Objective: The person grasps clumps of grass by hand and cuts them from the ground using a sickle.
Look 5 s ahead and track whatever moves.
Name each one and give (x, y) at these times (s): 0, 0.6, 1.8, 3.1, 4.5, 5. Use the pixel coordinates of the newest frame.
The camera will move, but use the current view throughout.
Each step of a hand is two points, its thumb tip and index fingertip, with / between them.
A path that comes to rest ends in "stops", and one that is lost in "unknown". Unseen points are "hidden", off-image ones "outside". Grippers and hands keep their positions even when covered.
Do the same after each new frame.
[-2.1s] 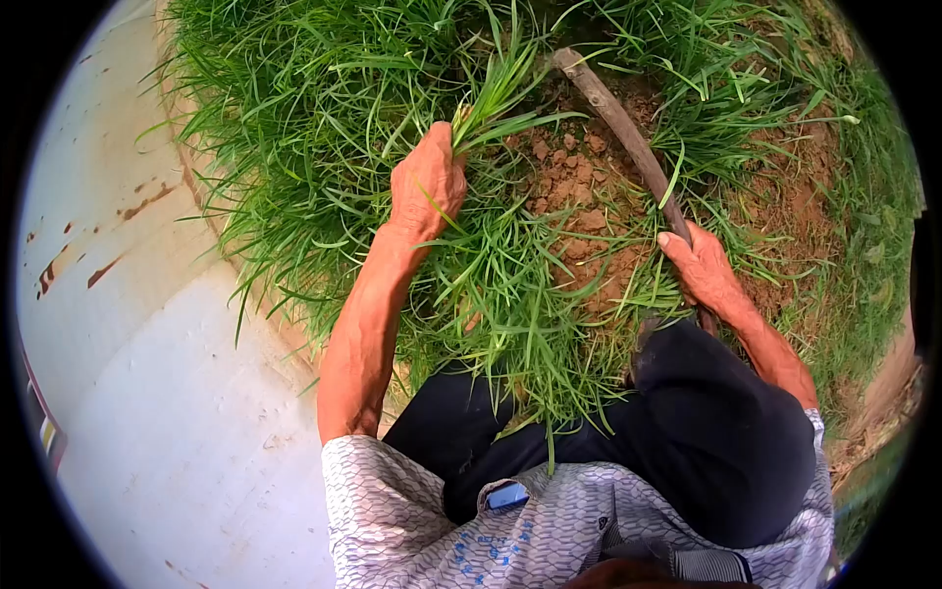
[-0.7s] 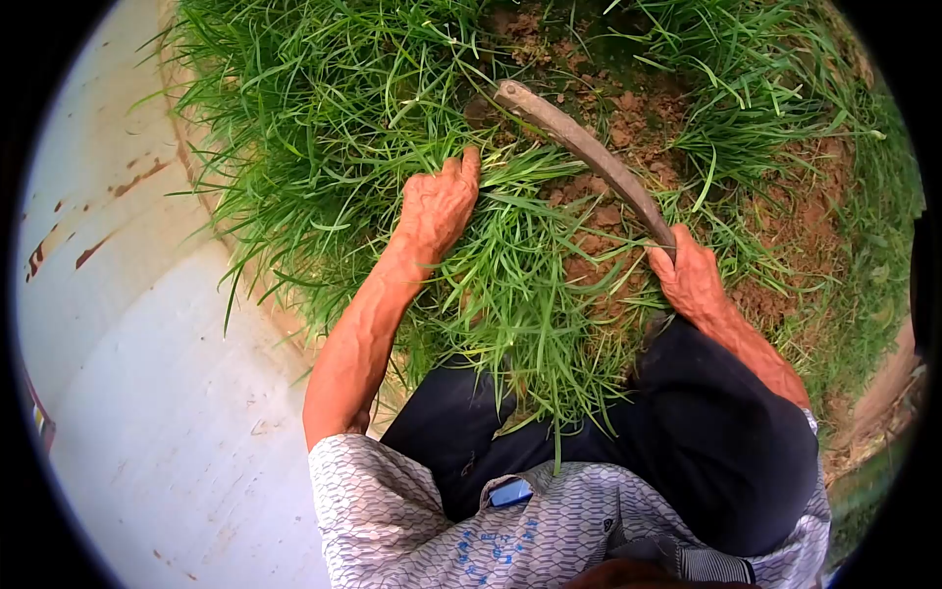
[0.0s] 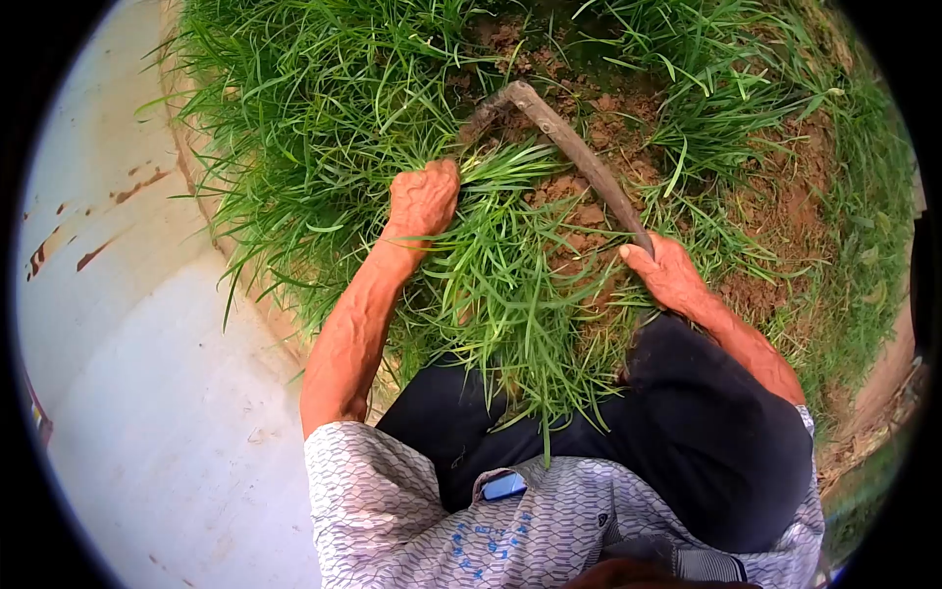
sickle with wooden handle: (581, 156) (653, 154) (625, 215) (680, 211) (657, 168) (628, 213)
bunch of green grass: (493, 171) (296, 170) (544, 221) (582, 263) (557, 313) (481, 309)
left hand: (443, 182)/(441, 181) (328, 205)/(337, 196) (494, 214)/(494, 208) (532, 259)/(539, 237) (506, 313)/(512, 303) (444, 297)/(442, 279)
right hand: (625, 249)/(642, 255) (672, 265)/(682, 266) (679, 291)/(691, 288) (690, 315)/(695, 306) (697, 313)/(710, 309) (661, 337)/(683, 337)

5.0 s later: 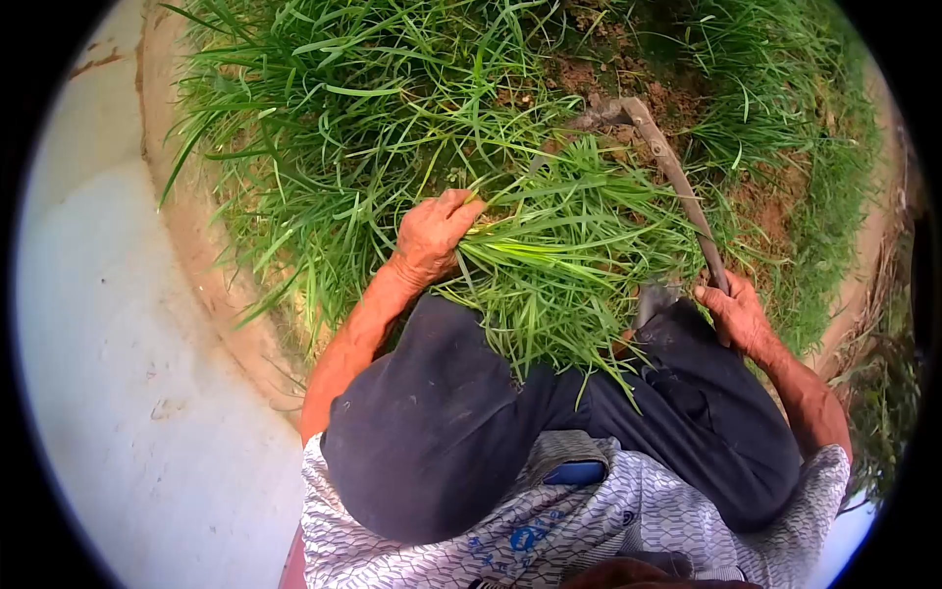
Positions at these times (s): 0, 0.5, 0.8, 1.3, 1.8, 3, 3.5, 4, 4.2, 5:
sickle with wooden handle: (679, 180) (692, 168) (688, 177) (639, 166) (631, 179) (627, 176) (633, 176) (728, 146) (722, 141) (713, 156)
bunch of green grass: (518, 246) (556, 212) (541, 230) (537, 227) (543, 228) (535, 211) (525, 215) (340, 145) (377, 144) (607, 193)
left hand: (468, 228)/(481, 203) (500, 192)/(516, 162) (497, 201)/(510, 173) (486, 205)/(500, 171) (494, 202)/(495, 180) (488, 193)/(491, 181) (484, 197)/(486, 179) (402, 152)/(403, 152) (444, 160)/(461, 161) (543, 195)/(569, 165)
right hand: (700, 291)/(711, 295) (698, 290)/(707, 301) (694, 289)/(711, 287) (666, 269)/(679, 261) (660, 280)/(668, 267) (677, 296)/(681, 286) (688, 299)/(698, 291) (725, 296)/(741, 298) (725, 287)/(740, 289) (717, 297)/(730, 295)

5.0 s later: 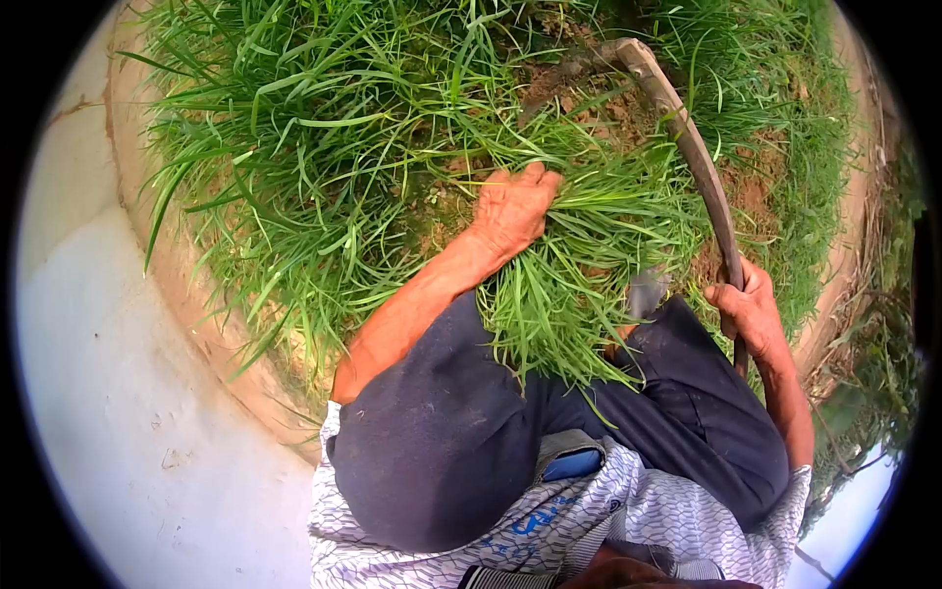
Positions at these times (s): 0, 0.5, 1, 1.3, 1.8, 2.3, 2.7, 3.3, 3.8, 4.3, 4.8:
sickle with wooden handle: (695, 152) (637, 181) (670, 166) (671, 166) (688, 155) (693, 150) (694, 152) (721, 142) (710, 149) (712, 159) (683, 201)
bunch of green grass: (592, 199) (298, 214) (486, 110) (444, 100) (490, 119) (532, 123) (516, 122) (391, 164) (440, 150) (541, 178) (558, 275)
left hand: (527, 208)/(551, 175) (374, 206)/(362, 189) (482, 158)/(473, 149) (471, 136)/(467, 134) (514, 171)/(509, 167) (499, 171)/(500, 154) (490, 167)/(495, 151) (438, 180)/(443, 176) (474, 201)/(469, 206) (512, 221)/(507, 203) (497, 256)/(520, 234)
right hand: (711, 292)/(724, 287) (697, 301)/(713, 292) (694, 289)/(704, 289) (688, 291)/(700, 294) (694, 282)/(705, 286) (697, 276)/(709, 282) (696, 278)/(705, 281) (708, 271)/(718, 277) (701, 275)/(714, 281) (698, 284)/(712, 289) (695, 299)/(705, 300)

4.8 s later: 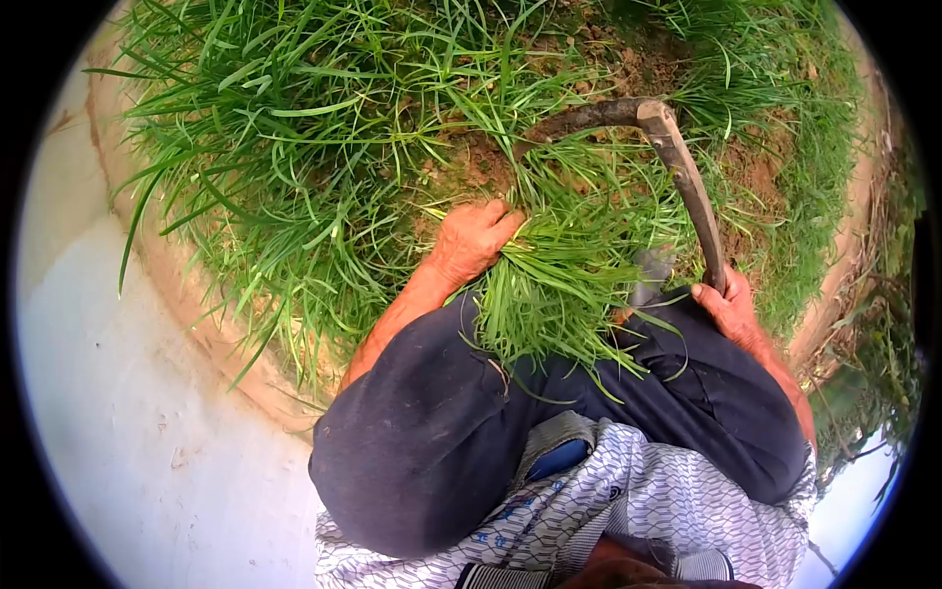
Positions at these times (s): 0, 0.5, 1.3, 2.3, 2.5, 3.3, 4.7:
sickle with wooden handle: (687, 180) (640, 190) (633, 195) (738, 150) (715, 131) (693, 150) (639, 152)
bunch of green grass: (556, 255) (545, 248) (544, 247) (261, 228) (160, 382) (265, 420) (265, 420)
left hand: (494, 236)/(516, 213) (489, 239)/(504, 213) (483, 242)/(502, 211) (290, 213)/(313, 209) (197, 372)/(205, 359) (406, 171)/(393, 142) (377, 210)/(368, 203)
right hand: (698, 282)/(708, 284) (672, 287)/(678, 275) (679, 299)/(686, 291) (715, 280)/(728, 284) (707, 266)/(717, 268) (707, 288)/(715, 284) (687, 283)/(696, 267)

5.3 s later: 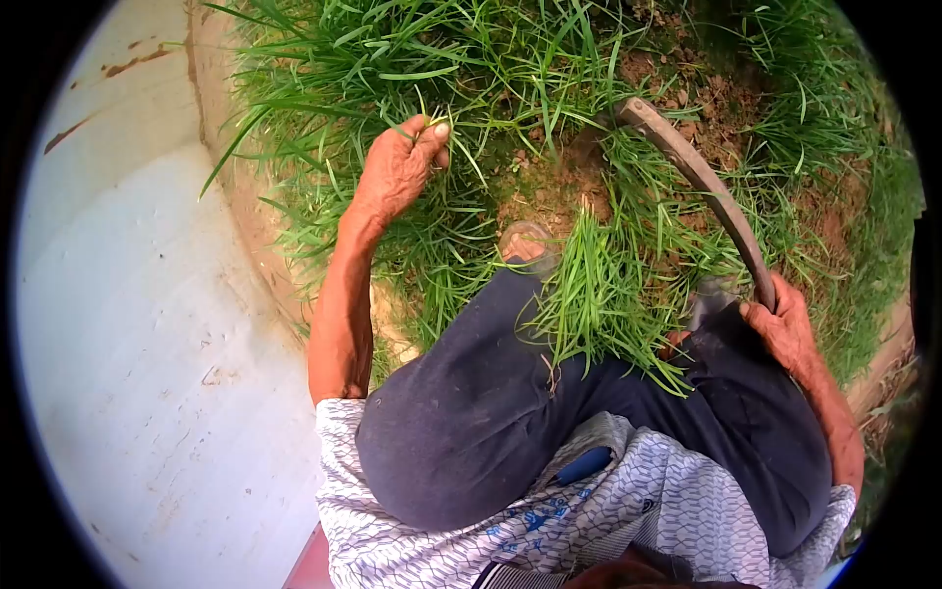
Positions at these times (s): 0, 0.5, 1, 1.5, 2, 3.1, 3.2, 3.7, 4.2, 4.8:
sickle with wooden handle: (706, 181) (695, 183) (689, 188) (707, 184) (709, 184) (724, 175) (732, 174) (756, 164) stops
small bunch of green grass: (446, 133) (435, 182) (457, 208) (502, 122) (495, 109) (502, 72) (499, 79) (530, 87) (582, 96) (535, 52)
left hand: (445, 126)/(438, 151) (433, 189)/(419, 191) (447, 221)/(441, 219) (505, 137)/(486, 124) (495, 105)/(487, 96) (505, 66)/(493, 65) (511, 79)/(503, 79) (529, 89)/(524, 79) (550, 112)/(564, 95) (521, 58)/(519, 42)

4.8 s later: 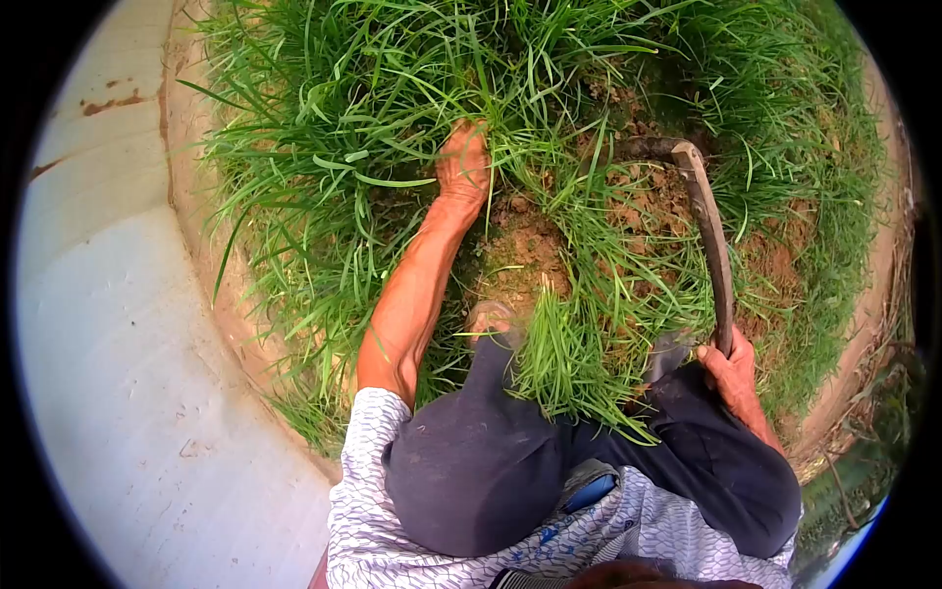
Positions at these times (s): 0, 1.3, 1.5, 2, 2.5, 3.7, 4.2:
sickle with wooden handle: (711, 230) (700, 230) (698, 230) (697, 235) (694, 233) (688, 229) (688, 227)
small bunch of green grass: (497, 137) (498, 113) (489, 114) (475, 73) (482, 81) (424, 79) (491, 67)
left hand: (484, 143)/(482, 127) (452, 112)/(453, 97) (457, 118)/(451, 113) (432, 68)/(432, 61) (446, 91)/(446, 90) (378, 88)/(376, 84) (454, 72)/(456, 64)

